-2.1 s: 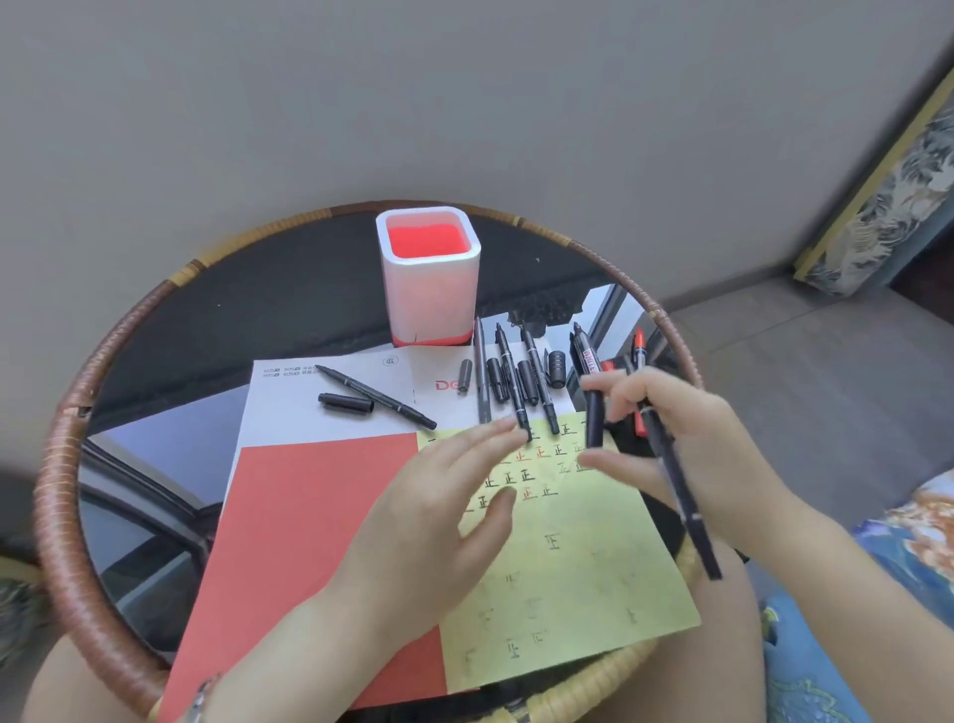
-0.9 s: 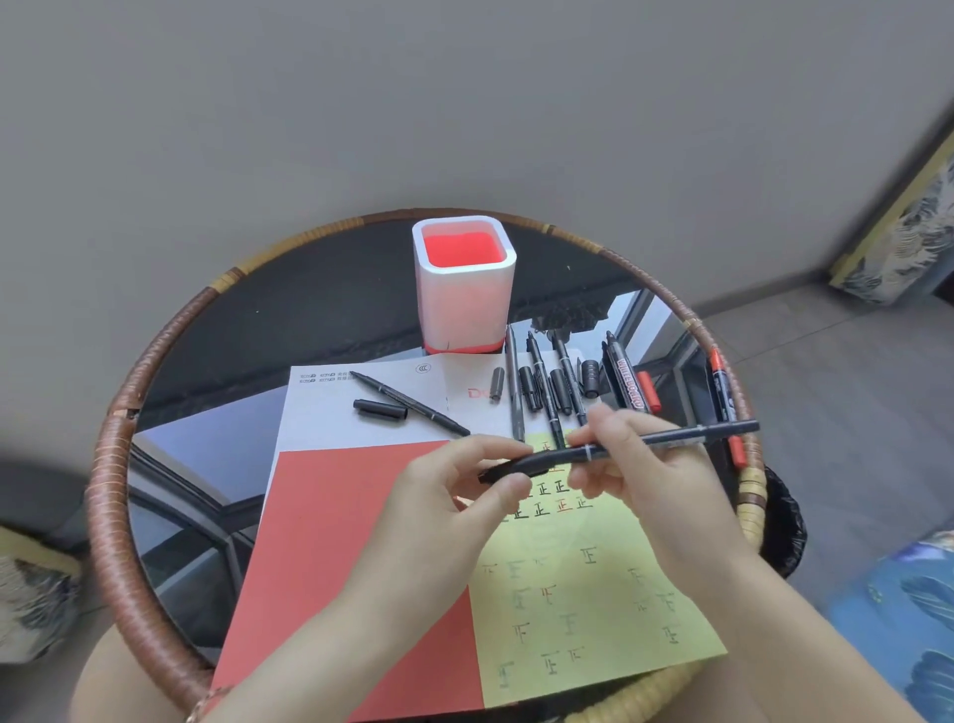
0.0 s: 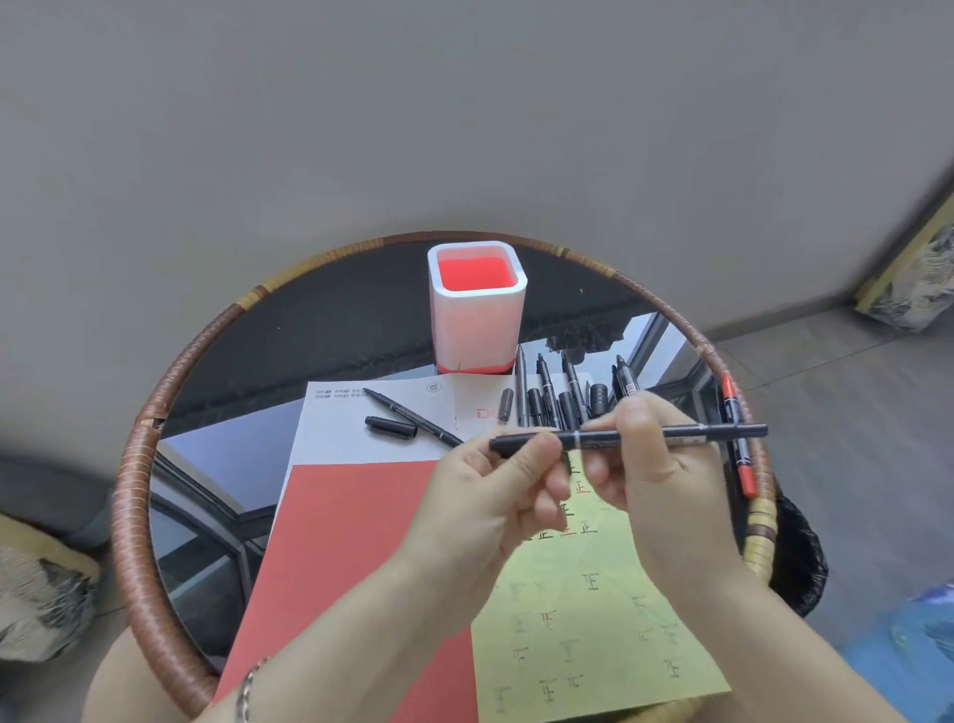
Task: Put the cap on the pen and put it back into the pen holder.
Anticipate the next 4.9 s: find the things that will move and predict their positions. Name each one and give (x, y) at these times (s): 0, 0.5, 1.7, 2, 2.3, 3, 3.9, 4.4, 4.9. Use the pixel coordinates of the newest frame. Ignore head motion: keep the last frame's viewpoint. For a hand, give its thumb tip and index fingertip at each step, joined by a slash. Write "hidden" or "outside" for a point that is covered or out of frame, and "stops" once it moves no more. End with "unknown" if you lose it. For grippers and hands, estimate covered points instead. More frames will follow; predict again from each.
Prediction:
black twin-tip pen: (629, 437) (488, 228) (517, 269) stops
black pen cap: (525, 444) (488, 222) (525, 256) stops
red and black pen: (736, 432) (736, 392) (752, 434) (694, 431) (619, 469) (609, 509) (590, 442) (464, 207) (453, 274)
red pen cap: (659, 416) (659, 416) (669, 364) (533, 411) (495, 448) (522, 479) (543, 411) (466, 199) (451, 268)
thick black marker: (628, 382) (628, 382) (628, 382) (628, 382) (628, 382) (628, 382) (628, 382) (712, 397) (725, 417)
left hand: (565, 437)/(570, 448) (505, 226)/(506, 210) (693, 347)/(682, 363) (520, 377)/(543, 403) (488, 428)/(507, 440) (535, 467)/(542, 475) (564, 393)/(575, 404) (486, 197)/(493, 182) (629, 404)/(637, 361)
right hand: (607, 394)/(594, 452) (706, 423)/(700, 408) (757, 465)/(749, 424) (691, 451)/(682, 433) (607, 481)/(618, 476) (602, 521)/(597, 506) (594, 467)/(589, 447) (711, 423)/(707, 392) (724, 433)/(708, 405)

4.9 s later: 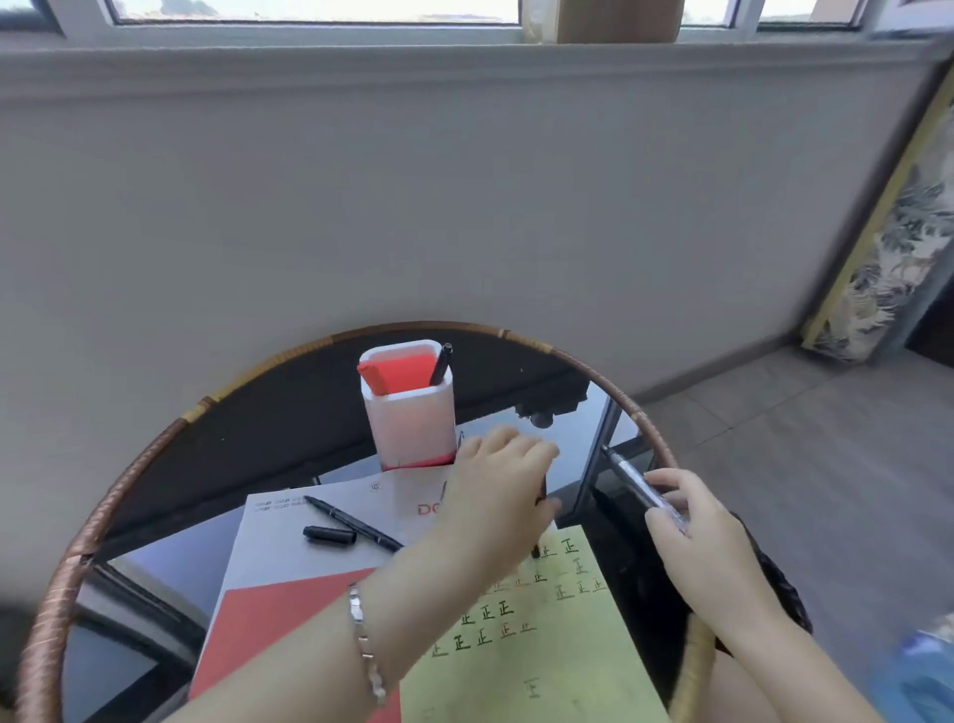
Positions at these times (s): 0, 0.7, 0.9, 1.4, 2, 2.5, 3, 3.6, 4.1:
thick black marker: (648, 493) (652, 506) (606, 523) (513, 563) (489, 558) (484, 543) (780, 468) hidden hidden
thick black marker cap: (534, 479) (528, 470) (459, 485) (431, 519) (433, 539) (443, 491) (789, 432) hidden hidden
black twin-tip pen: (520, 491) (520, 491) (520, 491) (520, 491) (520, 491) (520, 491) (520, 491) (520, 491) (558, 473)
left hand: (559, 489)/(562, 444) (507, 437)/(540, 450) (467, 450)/(485, 456) (422, 487)/(440, 494) (439, 512)/(436, 554) (465, 481)/(460, 511) (579, 483)/(590, 486) (481, 503)/(491, 498) (507, 500)/(507, 462)
right hand: (652, 508)/(632, 482) (649, 508)/(642, 503) (596, 528)/(596, 520) (513, 576)/(508, 538) (492, 576)/(492, 532) (487, 553)/(482, 542) (766, 464)/(769, 456) (547, 502)/(543, 476) (575, 510)/(567, 458)

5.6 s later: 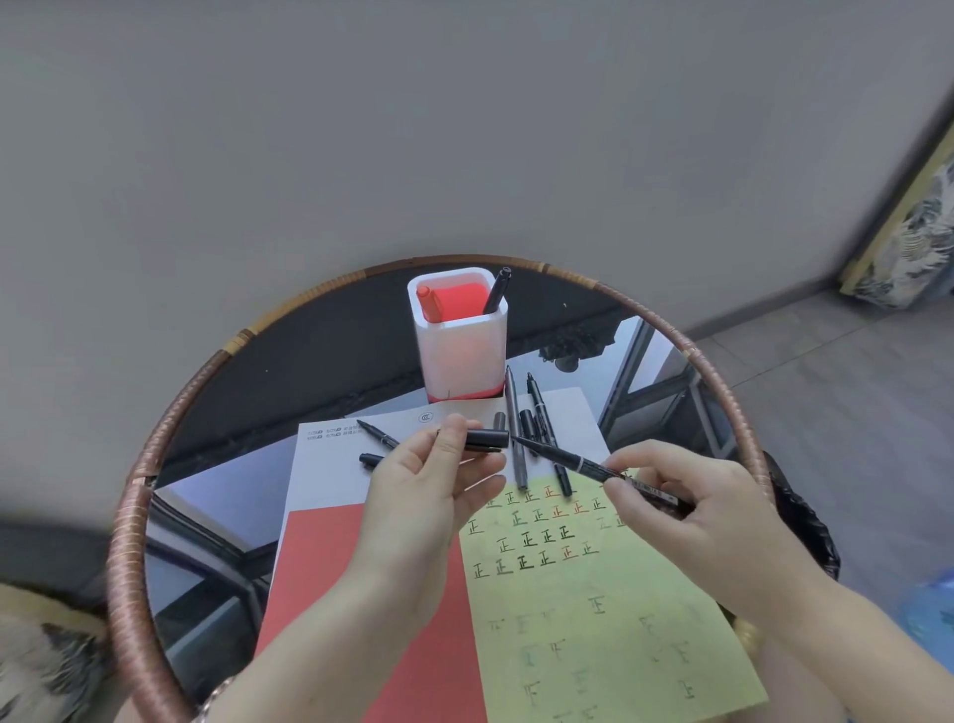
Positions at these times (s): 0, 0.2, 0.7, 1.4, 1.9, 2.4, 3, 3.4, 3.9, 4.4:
black twin-tip pen: (599, 473) (599, 477) (580, 466) (420, 277) (425, 286) stops
black pen cap: (480, 440) (510, 449) (512, 450) (395, 255) (416, 270) stops
black twin-tip pen: (549, 434) (549, 434) (549, 434) (544, 420) (624, 413) (637, 448) (547, 489) (550, 491) (549, 492) (536, 462)
black pen cap: (529, 431) (529, 431) (529, 431) (529, 431) (529, 431) (486, 436) (418, 444) (430, 451) (472, 467) (477, 431)
left hand: (465, 413)/(496, 429) (492, 425)/(516, 437) (514, 432)/(537, 441) (401, 241)/(408, 223) (523, 422)/(529, 380) (522, 364)/(526, 411) (420, 423)/(425, 428) (434, 427)/(436, 435) (494, 457)/(478, 441) (502, 425)/(486, 386)
right hand: (599, 489)/(592, 490) (591, 494)/(587, 496) (583, 482)/(559, 473) (551, 436)/(555, 408) (634, 446)/(618, 408) (669, 462)/(622, 450) (549, 508)/(544, 497) (560, 520)/(546, 492) (549, 503)/(535, 489) (554, 484)/(540, 474)

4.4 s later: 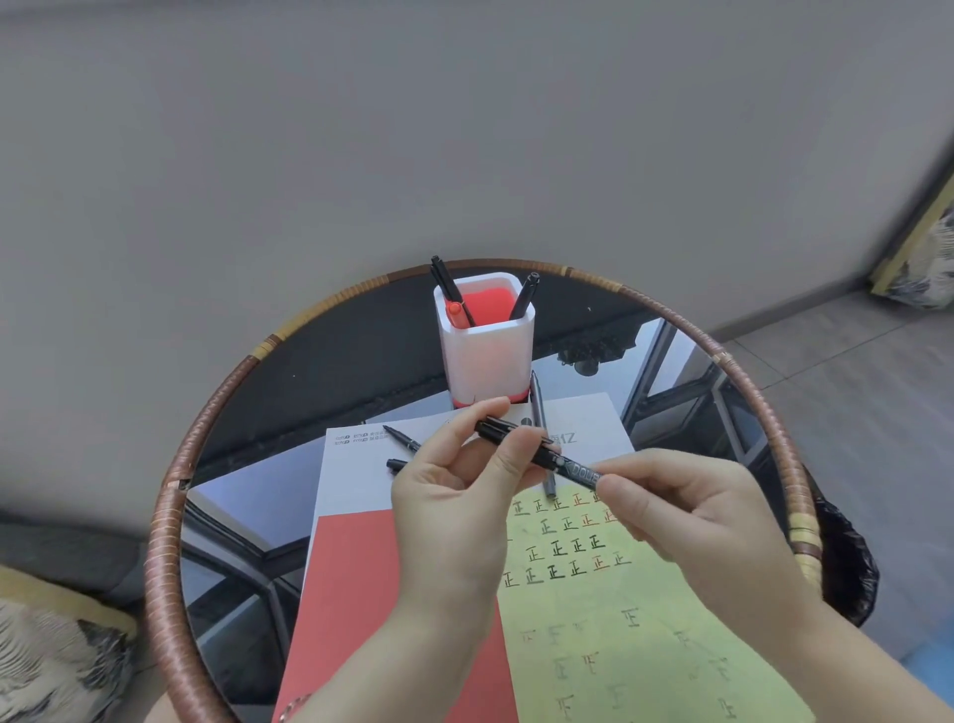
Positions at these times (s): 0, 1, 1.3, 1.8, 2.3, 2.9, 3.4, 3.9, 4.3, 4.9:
black twin-tip pen: (574, 471) (496, 291) stops
black pen cap: (514, 440) (498, 278) stops
grey pen: (541, 431) (574, 411) (616, 425) (628, 453) (601, 464) (596, 487) (595, 502) (556, 431) (539, 275) (514, 307)
grey pen cap: (526, 422) (526, 422) (526, 422) (536, 438) (478, 438) (482, 470) (490, 494) (449, 411) (584, 246) (520, 299)
black pen cap: (396, 465) (396, 465) (396, 465) (396, 465) (396, 465) (396, 465) (396, 465) (407, 473) (413, 477) (334, 471)
left hand: (539, 433)/(521, 394) (500, 287)/(481, 231) (536, 443)/(526, 420) (525, 432)/(537, 408) (463, 427)/(481, 428) (477, 454)/(486, 453) (507, 487)/(520, 487) (451, 406)/(469, 402) (419, 475)/(431, 452) (366, 457)/(373, 445)
right hand: (592, 494)/(576, 483) (578, 437)/(569, 399) (640, 443)/(613, 424) (655, 471)/(631, 456) (607, 478)/(600, 476) (604, 502)/(582, 496) (599, 504)/(578, 495) (584, 455)/(590, 444) (550, 247)/(538, 255) (450, 444)/(450, 413)

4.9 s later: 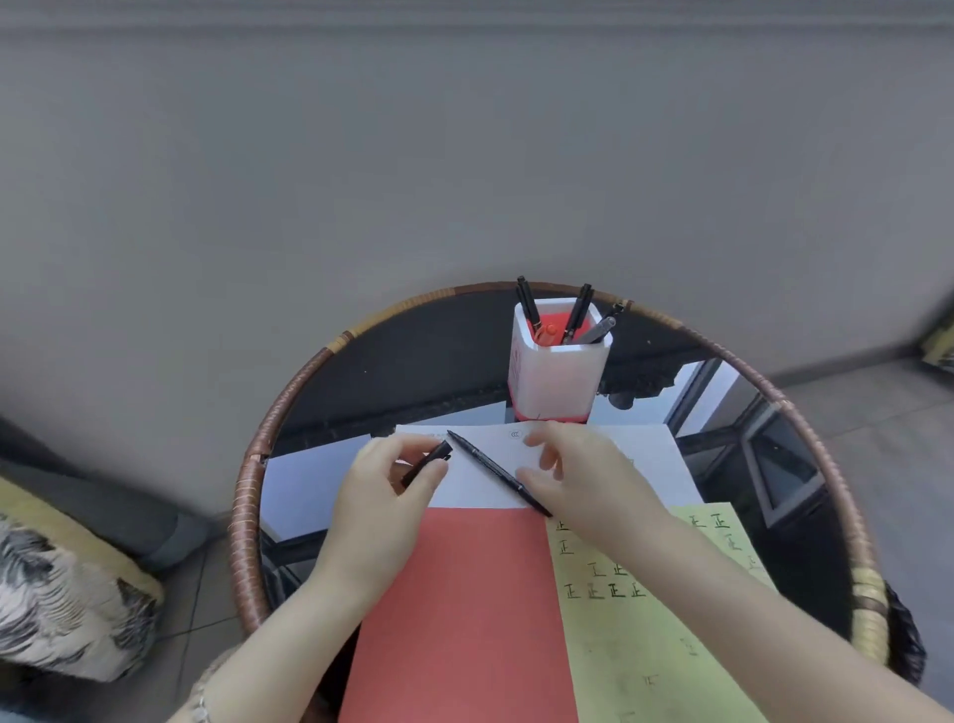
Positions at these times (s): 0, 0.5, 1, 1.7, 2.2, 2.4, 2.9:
black twin-tip pen: (498, 473) (556, 439) (678, 503) (657, 527) (665, 531) (647, 522) (731, 305)
black pen cap: (426, 462) (440, 463) (531, 477) (565, 515) (585, 521) (591, 504) (766, 260)
left hand: (446, 455)/(456, 443) (446, 460)/(453, 449) (547, 474)/(557, 462) (590, 512)/(606, 519) (622, 533)/(638, 527) (619, 507)/(642, 516) (537, 345)/(527, 306)
right hand: (521, 454)/(520, 425) (575, 454)/(545, 439) (671, 522)/(661, 499) (655, 533)/(640, 529) (644, 541)/(634, 523) (614, 519)/(608, 531) (704, 294)/(716, 277)

